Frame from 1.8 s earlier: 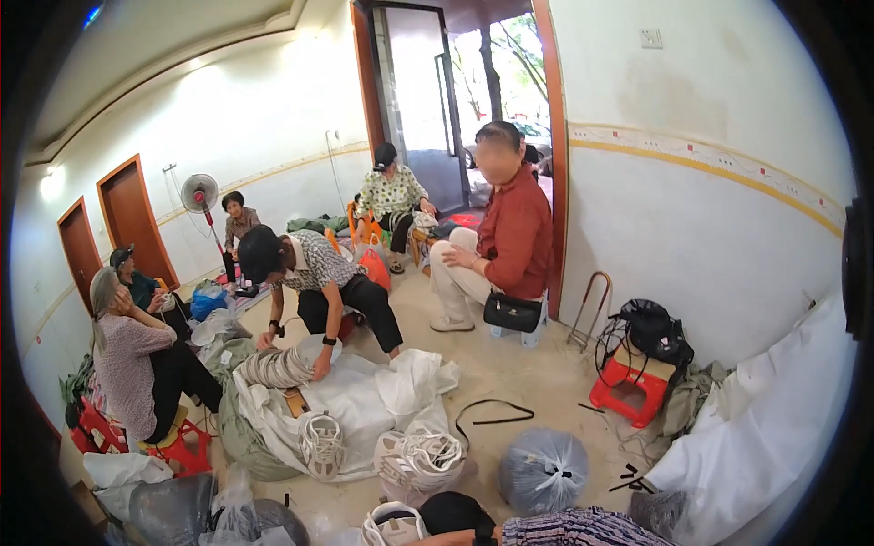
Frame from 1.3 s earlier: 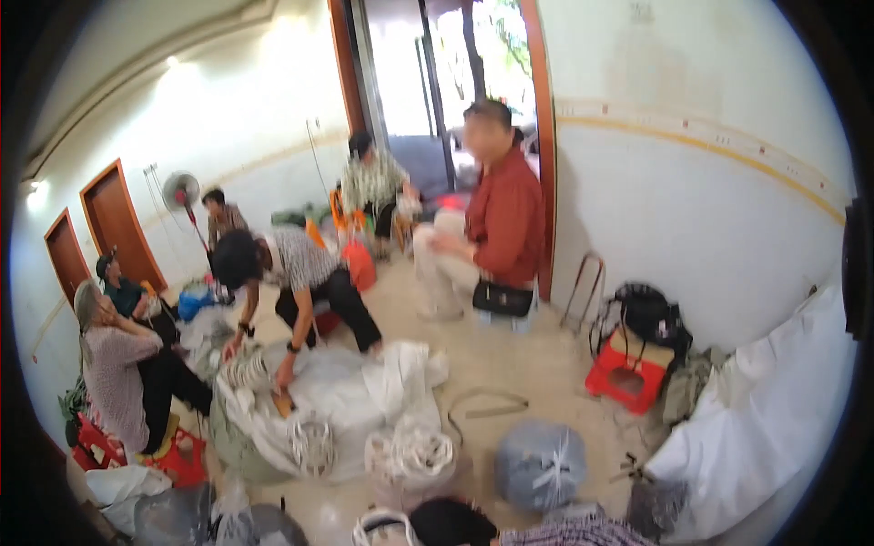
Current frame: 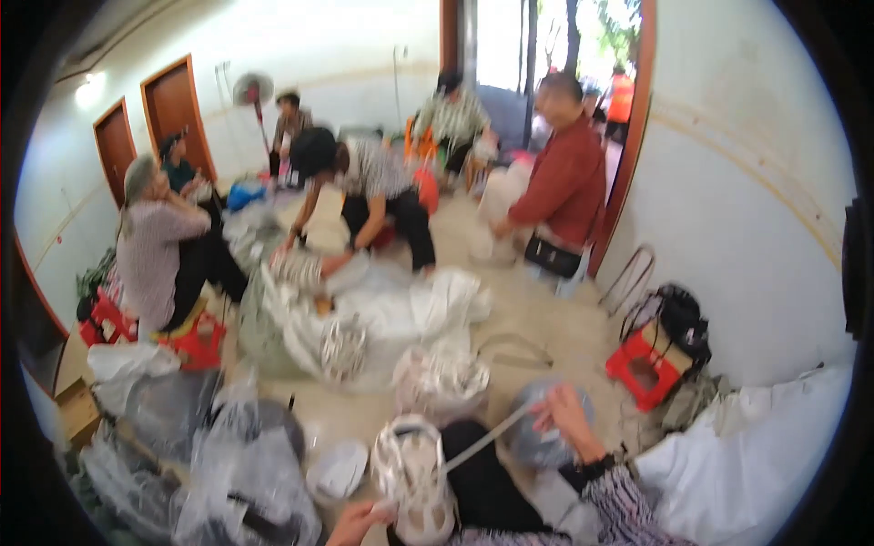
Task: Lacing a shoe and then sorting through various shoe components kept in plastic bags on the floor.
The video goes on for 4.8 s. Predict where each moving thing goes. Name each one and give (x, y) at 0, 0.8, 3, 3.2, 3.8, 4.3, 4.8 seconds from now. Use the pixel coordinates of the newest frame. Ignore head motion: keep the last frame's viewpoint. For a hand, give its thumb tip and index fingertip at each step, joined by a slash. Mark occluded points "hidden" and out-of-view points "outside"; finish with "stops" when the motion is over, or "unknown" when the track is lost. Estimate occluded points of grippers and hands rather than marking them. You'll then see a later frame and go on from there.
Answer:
white shoelace: (457, 460) (420, 487) (417, 487) (444, 488) (529, 490) (467, 521) (437, 503)
left hand: (384, 506)/(390, 510) (336, 494)/(337, 484) (320, 479)/(317, 482) (322, 478)/(326, 468) (480, 500)/(484, 498) (493, 541)/(492, 535) (419, 484)/(421, 479)
right hand: (538, 403)/(536, 403) (611, 373)/(611, 374) (485, 473)/(493, 472) (592, 445)/(597, 444) (685, 425)/(688, 422) (630, 387)/(618, 380) (446, 481)/(448, 479)

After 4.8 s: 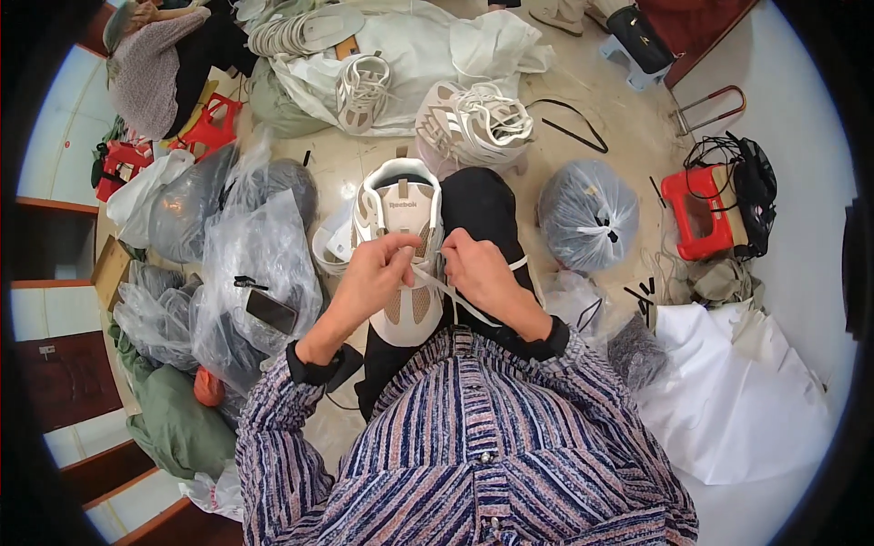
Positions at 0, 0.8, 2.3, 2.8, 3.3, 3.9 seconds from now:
white shoelace: (430, 281) (422, 267) (373, 246) (301, 275) (392, 268) (392, 282)
left hand: (409, 251)/(416, 244) (423, 246)/(426, 254) (79, 259)/(80, 241) (51, 229)/(56, 211) (363, 262)/(358, 248) (358, 278)/(357, 272)
right hand: (448, 251)/(451, 248) (445, 260)/(452, 249) (447, 254)/(439, 236) (370, 285)/(376, 279) (411, 238)/(412, 233) (385, 274)/(393, 263)

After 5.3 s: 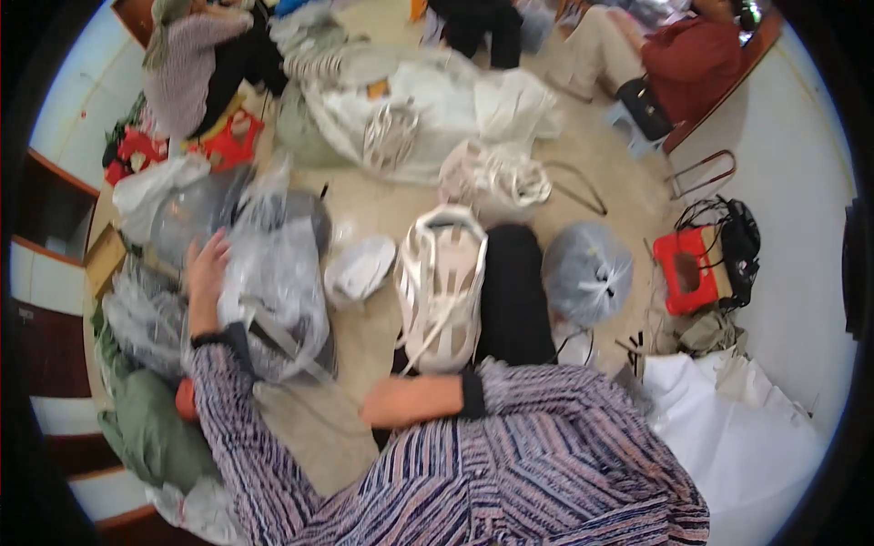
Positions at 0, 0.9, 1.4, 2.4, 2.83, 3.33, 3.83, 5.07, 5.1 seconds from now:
white shoelace: (430, 332) (422, 314) (425, 315) (462, 291) (455, 294) (460, 294) (455, 302) stops
left hand: (205, 255)/(209, 248) (417, 295)/(407, 306) (397, 316)/(397, 329) (438, 305)/(447, 286) (436, 306)/(430, 301) (453, 285)/(455, 282) (451, 291)/(452, 286) (270, 212)/(280, 204) (239, 207)/(247, 198)
right hand: (381, 420)/(373, 413) (440, 293)/(424, 290) (482, 272)/(485, 264) (665, 245)/(665, 236) (488, 294)/(487, 288) (483, 304)/(480, 290) (480, 304)/(476, 287) (507, 320)/(518, 314) (504, 324)/(512, 316)

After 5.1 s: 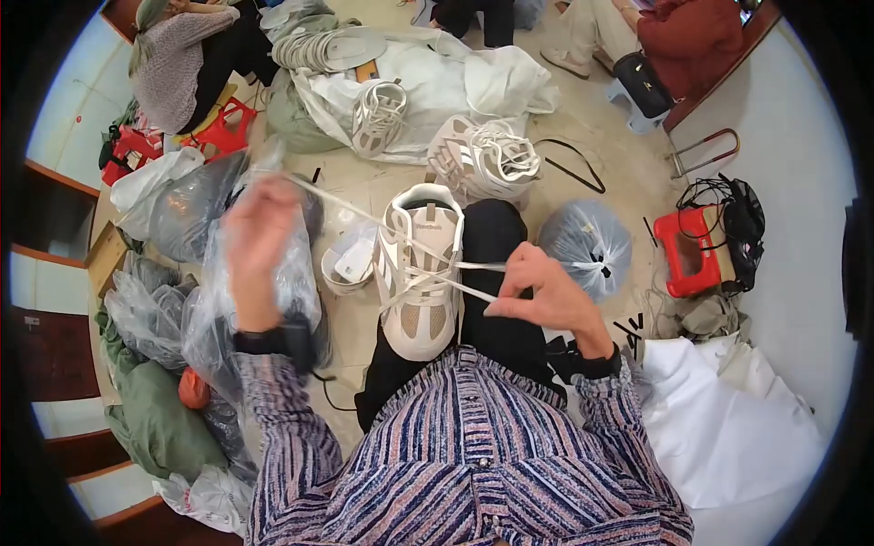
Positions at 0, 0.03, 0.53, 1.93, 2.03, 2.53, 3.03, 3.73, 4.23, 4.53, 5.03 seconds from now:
white shoelace: (429, 276) (429, 276) (303, 209) (432, 285) (427, 286) (425, 278) (476, 259) (450, 263) (417, 263) (408, 262) (348, 290)
left hand: (253, 187)/(264, 179) (226, 184)/(233, 175) unknown
right hand: (491, 296)/(505, 291) (487, 300)/(498, 293) (361, 227)/(353, 226) (461, 262)/(459, 255) (461, 267)/(457, 260) (447, 263)/(440, 249) (390, 289)/(388, 275) (491, 232)/(495, 224) (461, 272)/(451, 243) (449, 238)/(441, 223) (374, 287)/(386, 292)

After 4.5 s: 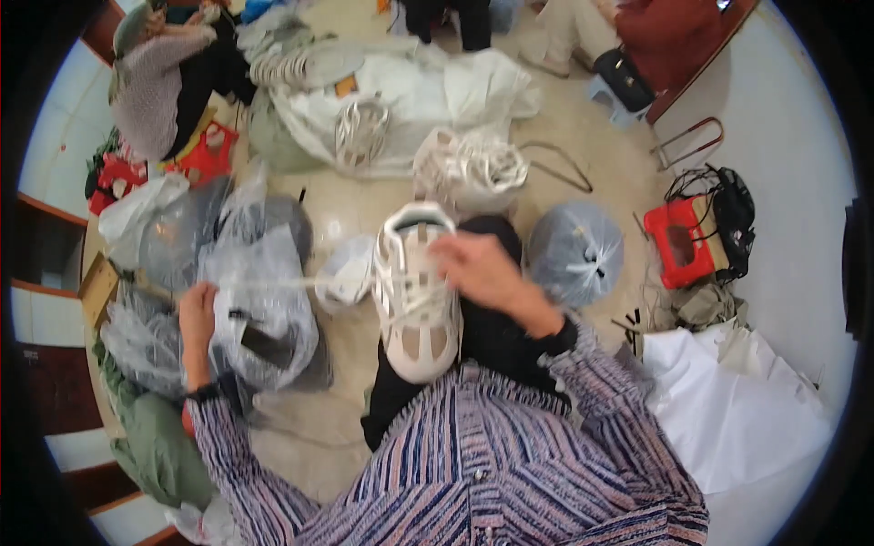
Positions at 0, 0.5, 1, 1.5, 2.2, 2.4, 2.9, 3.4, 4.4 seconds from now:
white shoelace: (403, 287) (344, 317) (421, 307) (408, 303) (417, 309) (416, 306) (420, 298) (432, 288) (526, 280)
left hand: (211, 288)/(211, 291) (181, 322)/(181, 326) (336, 238)/(338, 231) (389, 280)/(383, 278) (396, 284)/(384, 296) (399, 281)/(384, 295) (340, 314)/(346, 314) (395, 285)/(409, 258) (460, 295)/(458, 288)
right hand: (442, 261)/(432, 247) (371, 315)/(383, 318) (382, 406)/(372, 395) (423, 277)/(414, 267) (409, 281)/(407, 282) (408, 280)/(410, 282) (504, 231)/(505, 226) (653, 222)/(651, 212) (681, 263)/(674, 262)

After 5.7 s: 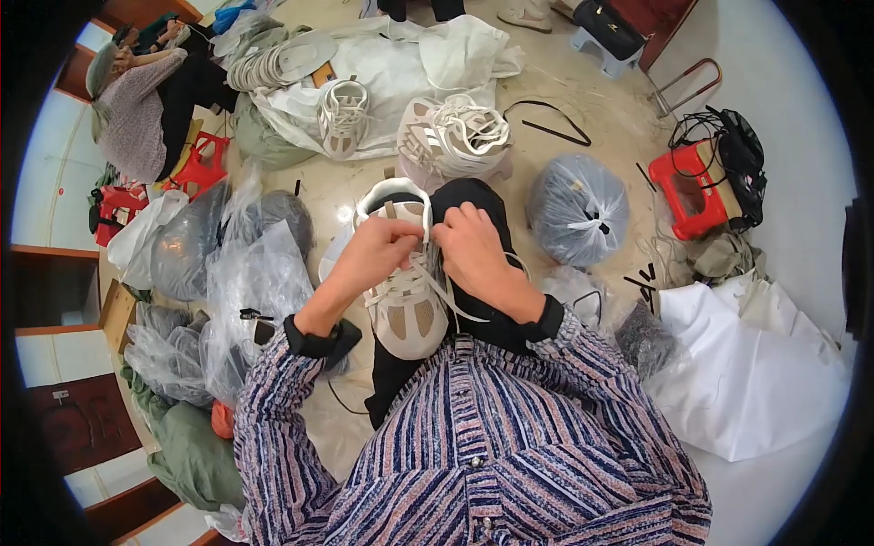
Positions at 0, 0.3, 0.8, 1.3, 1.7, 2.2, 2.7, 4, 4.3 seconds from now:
white shoelace: (412, 277) (411, 280) (399, 270) (391, 266) (393, 258) (406, 277) (394, 269) (390, 272) (396, 277)
left hand: (412, 238)/(422, 238) (417, 236)/(420, 232) (379, 223)/(381, 231) (173, 229)/(177, 226) (184, 247)/(181, 238) (397, 236)/(387, 227) (323, 261)/(328, 272) (366, 244)/(363, 242) (369, 240)/(360, 244)
right hand: (449, 245)/(444, 239) (442, 236)/(436, 226) (424, 249)/(424, 237) (456, 265)/(455, 259) (442, 218)/(442, 216) (441, 216)/(444, 218) (367, 249)/(372, 245) (409, 225)/(404, 217) (396, 236)/(393, 231)

